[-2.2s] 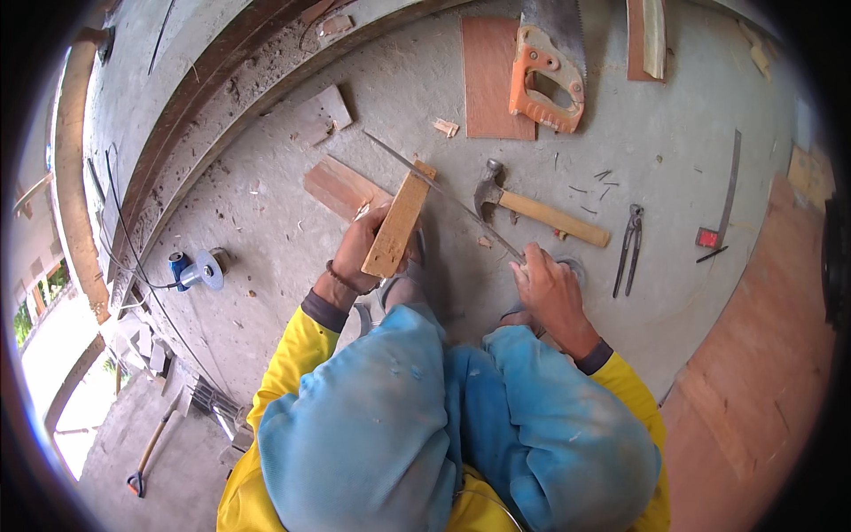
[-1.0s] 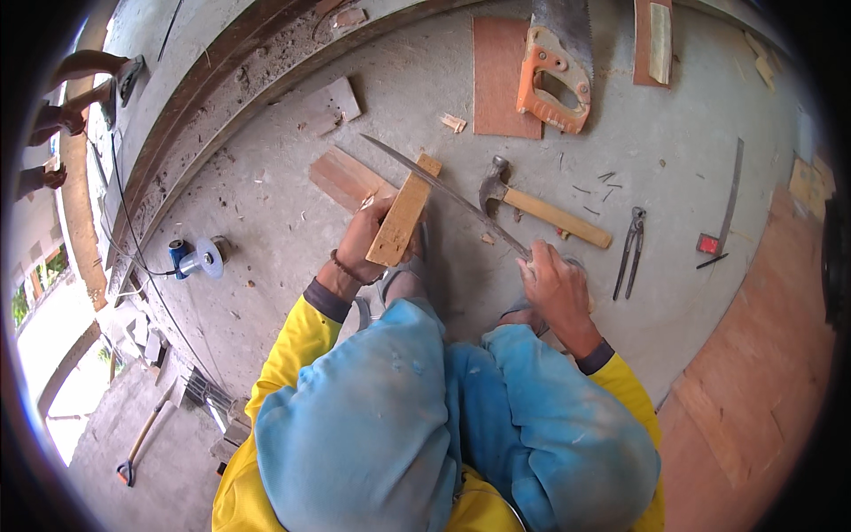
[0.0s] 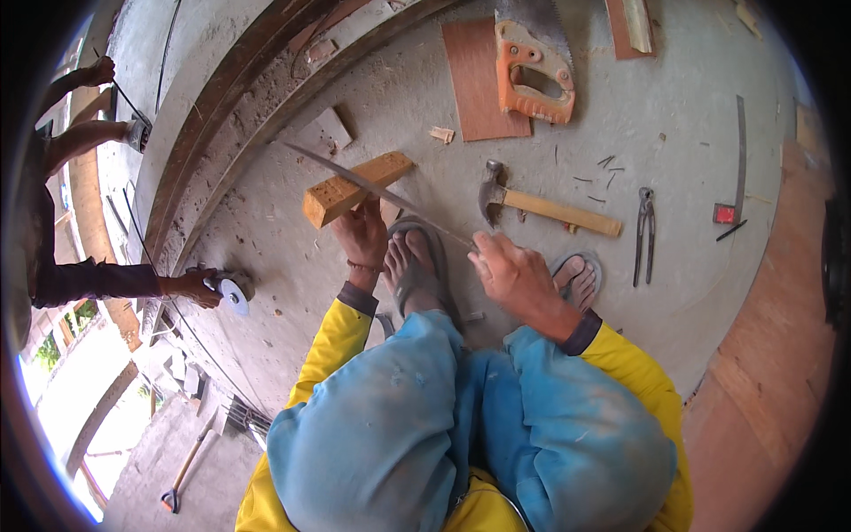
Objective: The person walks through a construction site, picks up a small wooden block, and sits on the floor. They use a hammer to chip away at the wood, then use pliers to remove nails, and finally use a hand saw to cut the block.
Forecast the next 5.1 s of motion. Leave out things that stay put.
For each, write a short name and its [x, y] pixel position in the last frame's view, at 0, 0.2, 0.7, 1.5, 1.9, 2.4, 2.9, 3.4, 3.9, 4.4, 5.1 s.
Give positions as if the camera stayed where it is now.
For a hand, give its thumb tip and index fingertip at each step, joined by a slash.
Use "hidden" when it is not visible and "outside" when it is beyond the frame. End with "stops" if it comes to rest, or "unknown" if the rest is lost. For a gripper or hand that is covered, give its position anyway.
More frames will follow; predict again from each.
small wooden block: [356, 186] [359, 186] [356, 181] [365, 138] [343, 100] [230, 39] [225, 44] outside outside outside outside
long thin knife with wooden handle: [388, 197] [432, 197] [448, 199] [695, 274] [704, 255] [704, 247] stops
hand saw with orange handle: [533, 27] [533, 27] [533, 27] [533, 27] [533, 27] outside outside outside hidden hidden outside
left hand: [375, 190]/[363, 187] [377, 189]/[365, 185] [374, 184]/[361, 181] [348, 139]/[362, 128] [333, 74]/[344, 80] [204, 21]/[245, 1] [195, 27]/[233, 11] outside outside outside outside
right hand: [478, 253]/[485, 237] [494, 257]/[500, 241] [515, 267]/[519, 252] [656, 312]/[671, 311] [659, 285]/[684, 279] [536, 129]/[528, 89] [535, 119]/[531, 84] [595, 37]/[613, 33] outside [289, 10]/outside [295, 23]/outside

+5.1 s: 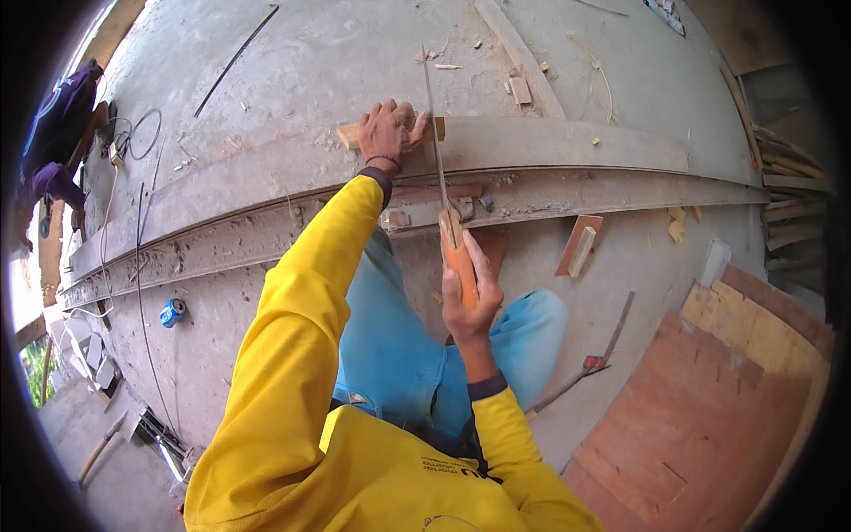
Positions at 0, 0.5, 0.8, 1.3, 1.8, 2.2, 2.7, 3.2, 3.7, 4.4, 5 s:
hand saw with orange handle: [443, 186] [442, 163] [439, 177] [455, 214] [437, 145] [438, 171] [432, 124] [430, 99] [434, 117] [427, 116] [438, 148]
left hand: [427, 116]/[408, 119] [427, 117]/[407, 121] [425, 123]/[408, 118] [410, 137]/[409, 116] [405, 137]/[411, 120] [406, 138]/[409, 119] [406, 143]/[413, 123] stops
right hand: [453, 281]/[471, 244] [458, 261]/[474, 229] [457, 283]/[476, 247] [478, 296]/[498, 255] [467, 232]/[486, 194] [470, 273]/[490, 232] [470, 224]/[485, 190] [458, 196]/[476, 166] [462, 220]/[480, 185] [457, 225]/[474, 189] [468, 256]/[486, 219]

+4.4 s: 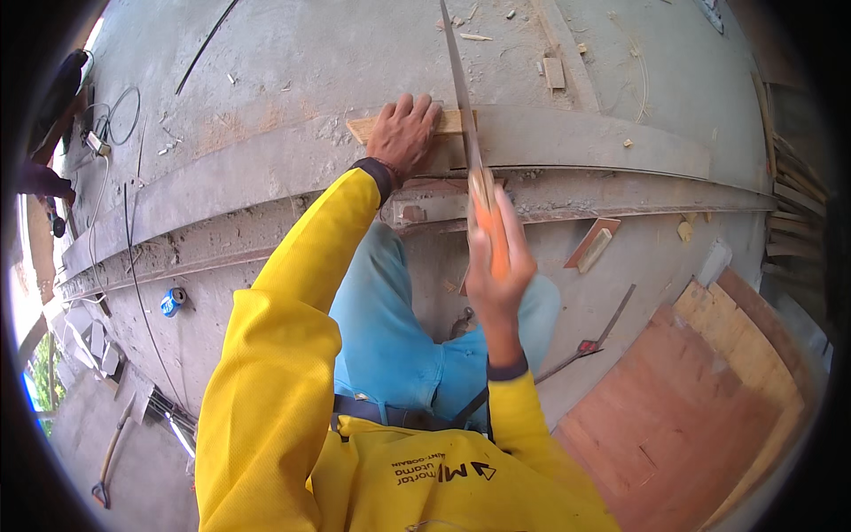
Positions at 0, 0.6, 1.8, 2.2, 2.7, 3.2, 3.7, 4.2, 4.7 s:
hand saw with orange handle: [473, 150] [482, 201] [473, 135] [469, 127] [469, 115] [474, 143] [483, 206] [489, 256] [494, 275]
right hand: [487, 258]/[508, 218] [495, 294]/[518, 254] [489, 245]/[508, 207] [486, 229]/[504, 193] [485, 220]/[502, 180] [491, 233]/[512, 195] [498, 290]/[516, 252] [504, 338]/[523, 294] [509, 359]/[528, 320]

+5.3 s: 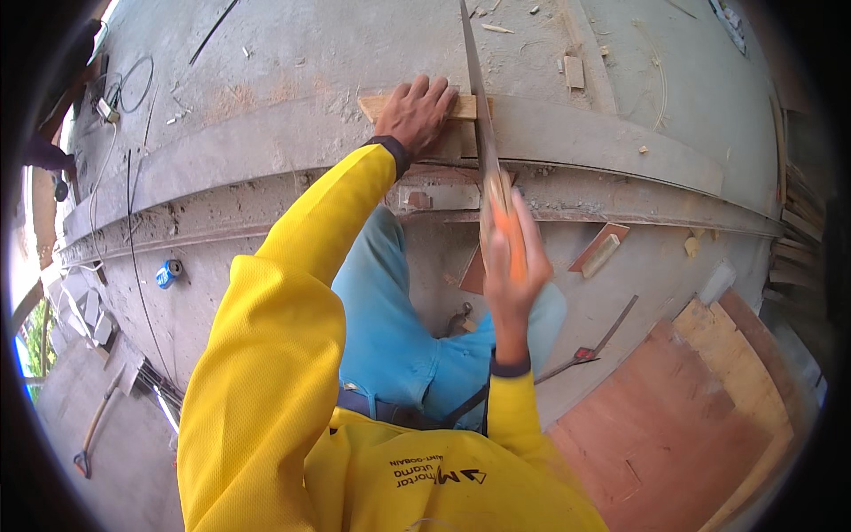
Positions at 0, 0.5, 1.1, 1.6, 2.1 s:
hand saw with orange handle: [489, 153] [483, 111] [488, 175] [490, 208] [493, 258]
right hand: [504, 261]/[522, 228] [494, 212]/[517, 178] [495, 267]/[515, 234] [497, 301]/[517, 266] [500, 341]/[522, 300]

